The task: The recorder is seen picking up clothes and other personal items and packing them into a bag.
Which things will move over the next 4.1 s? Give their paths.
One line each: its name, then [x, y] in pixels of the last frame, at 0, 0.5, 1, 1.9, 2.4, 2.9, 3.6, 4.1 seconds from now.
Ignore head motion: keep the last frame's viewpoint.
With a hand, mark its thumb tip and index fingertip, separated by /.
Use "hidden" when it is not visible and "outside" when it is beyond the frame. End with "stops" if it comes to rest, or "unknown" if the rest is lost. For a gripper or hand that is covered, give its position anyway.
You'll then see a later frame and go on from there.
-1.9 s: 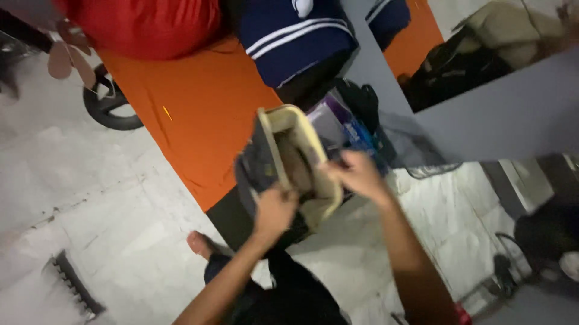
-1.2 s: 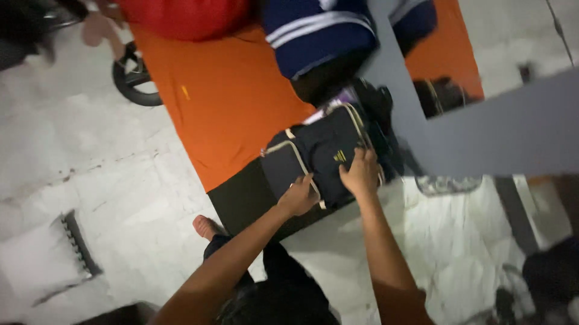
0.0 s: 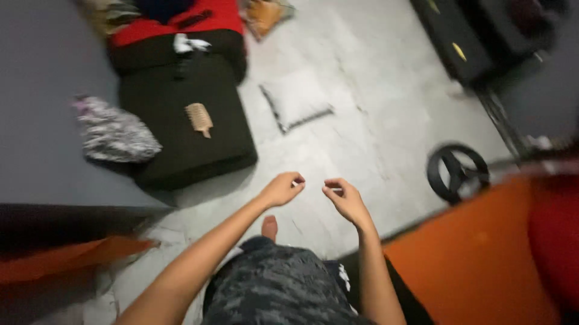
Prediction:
white and grey socks: [190, 43] [190, 43] [190, 43] [190, 43] [196, 60] [159, 33] [178, 75] [210, 107]
navy blue garment: [165, 7] [165, 7] [165, 7] [165, 7] [165, 7] [165, 7] outside [186, 75]
left hand: [304, 185]/[303, 182] [265, 115]/[264, 113] [248, 49]/[247, 49] [181, 29]/[180, 34] [192, 56]/[186, 58] [167, 31]/[167, 35] [187, 68]/[188, 74] [213, 89]/[212, 85]
right hand: [323, 191]/[327, 185] [275, 110]/[276, 107] [253, 39]/[252, 39] [212, 45]/[211, 45] [219, 77]/[218, 76] [174, 18]/[172, 18] outside [213, 41]/[183, 46]

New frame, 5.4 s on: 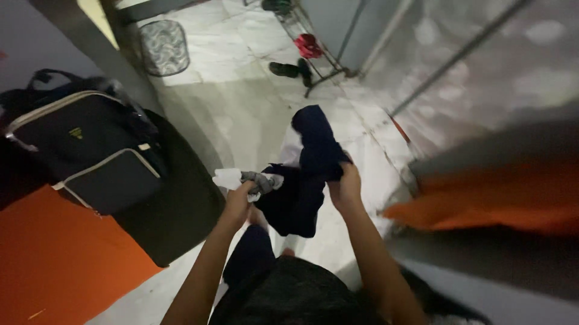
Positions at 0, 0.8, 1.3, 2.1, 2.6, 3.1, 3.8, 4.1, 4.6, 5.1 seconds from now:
white and grey socks: [249, 181] [214, 4] outside outside outside outside outside outside outside hidden
navy blue garment: [303, 176] [271, 43] outside outside outside outside outside outside outside hidden
left hand: [251, 182]/[256, 181] [215, 10]/[214, 21] outside outside outside outside outside outside outside outside
right hand: [339, 163]/[332, 148] outside outside outside outside outside outside outside outside outside

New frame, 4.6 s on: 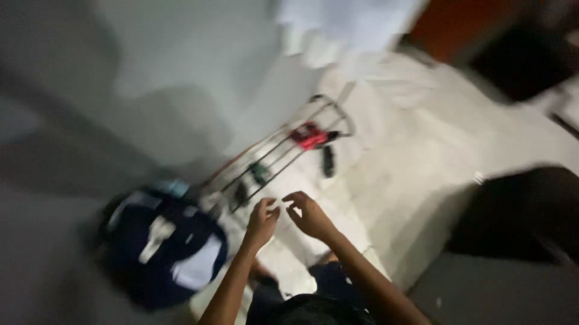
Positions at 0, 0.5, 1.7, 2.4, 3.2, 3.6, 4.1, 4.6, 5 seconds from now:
left hand: [278, 208]/[274, 200] [438, 193]/[437, 184] outside outside outside outside outside outside outside
right hand: [289, 210]/[284, 200] [475, 213]/[471, 209] outside outside outside outside outside outside outside

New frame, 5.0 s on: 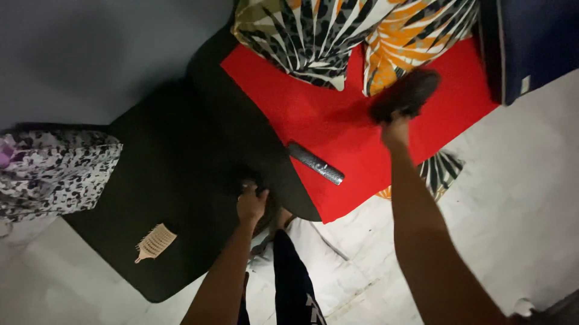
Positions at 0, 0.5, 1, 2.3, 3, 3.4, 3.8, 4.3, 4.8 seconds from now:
black lace-up shoe: [247, 183] [238, 225] outside outside outside outside outside outside outside
black lace-up shoe: [404, 96] [263, 248] outside outside outside outside outside outside outside
left hand: [266, 191]/[253, 185] [243, 251]/[242, 242] outside outside outside outside outside outside outside
right hand: [383, 120]/[392, 108] [262, 265]/[262, 253] outside outside outside outside outside outside outside

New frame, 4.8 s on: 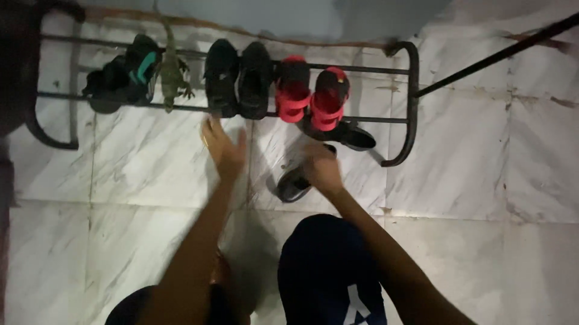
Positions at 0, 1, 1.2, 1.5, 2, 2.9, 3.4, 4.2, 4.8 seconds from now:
black flat strap shoe: [303, 176] [366, 195] [387, 142] [366, 106] stops
black flat strap shoe: [344, 135] [404, 200] [425, 142] [398, 99] [406, 106] stops
red and black child's clog: [329, 98] [329, 98] [329, 98] [329, 98] [329, 98] [323, 101] [326, 85] [335, 107] [335, 107]
black and teal sandal: [109, 86] [109, 86] [109, 86] [109, 86] [109, 86] [109, 86] [103, 82] [61, 201] [11, 130]
black and teal sandal: [141, 69] [141, 69] [141, 69] [141, 69] [141, 69] [141, 69] [141, 69] [141, 69] [159, 104]
left hand: [243, 129]/[212, 115] [356, 226]/[356, 225] [373, 185]/[375, 184] [359, 132]/[364, 131] [286, 176]/[303, 166] [156, 151]/[156, 140] [139, 110]/[115, 94] [140, 201]/[113, 206] [118, 131]/[75, 123]
right hand: [305, 159]/[305, 147] [416, 226]/[425, 208] [427, 190]/[440, 179] [396, 141]/[405, 135] [344, 142]/[348, 126] [328, 124]/[340, 120] [325, 118]/[338, 93] [201, 158]/[192, 137] [173, 125]/[162, 103]

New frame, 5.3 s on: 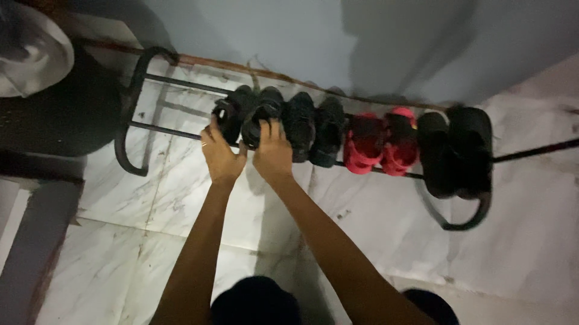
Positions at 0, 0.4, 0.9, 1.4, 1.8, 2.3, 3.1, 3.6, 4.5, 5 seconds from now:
black and teal sandal: [233, 115] [246, 51] [246, 51] hidden hidden hidden hidden hidden hidden hidden
black and teal sandal: [263, 117] [277, 102] [277, 102] hidden hidden hidden hidden hidden hidden hidden
left hand: [242, 142]/[211, 115] [293, 173]/[268, 146] unknown
right hand: [261, 144]/[264, 119] [328, 182]/[320, 155] unknown

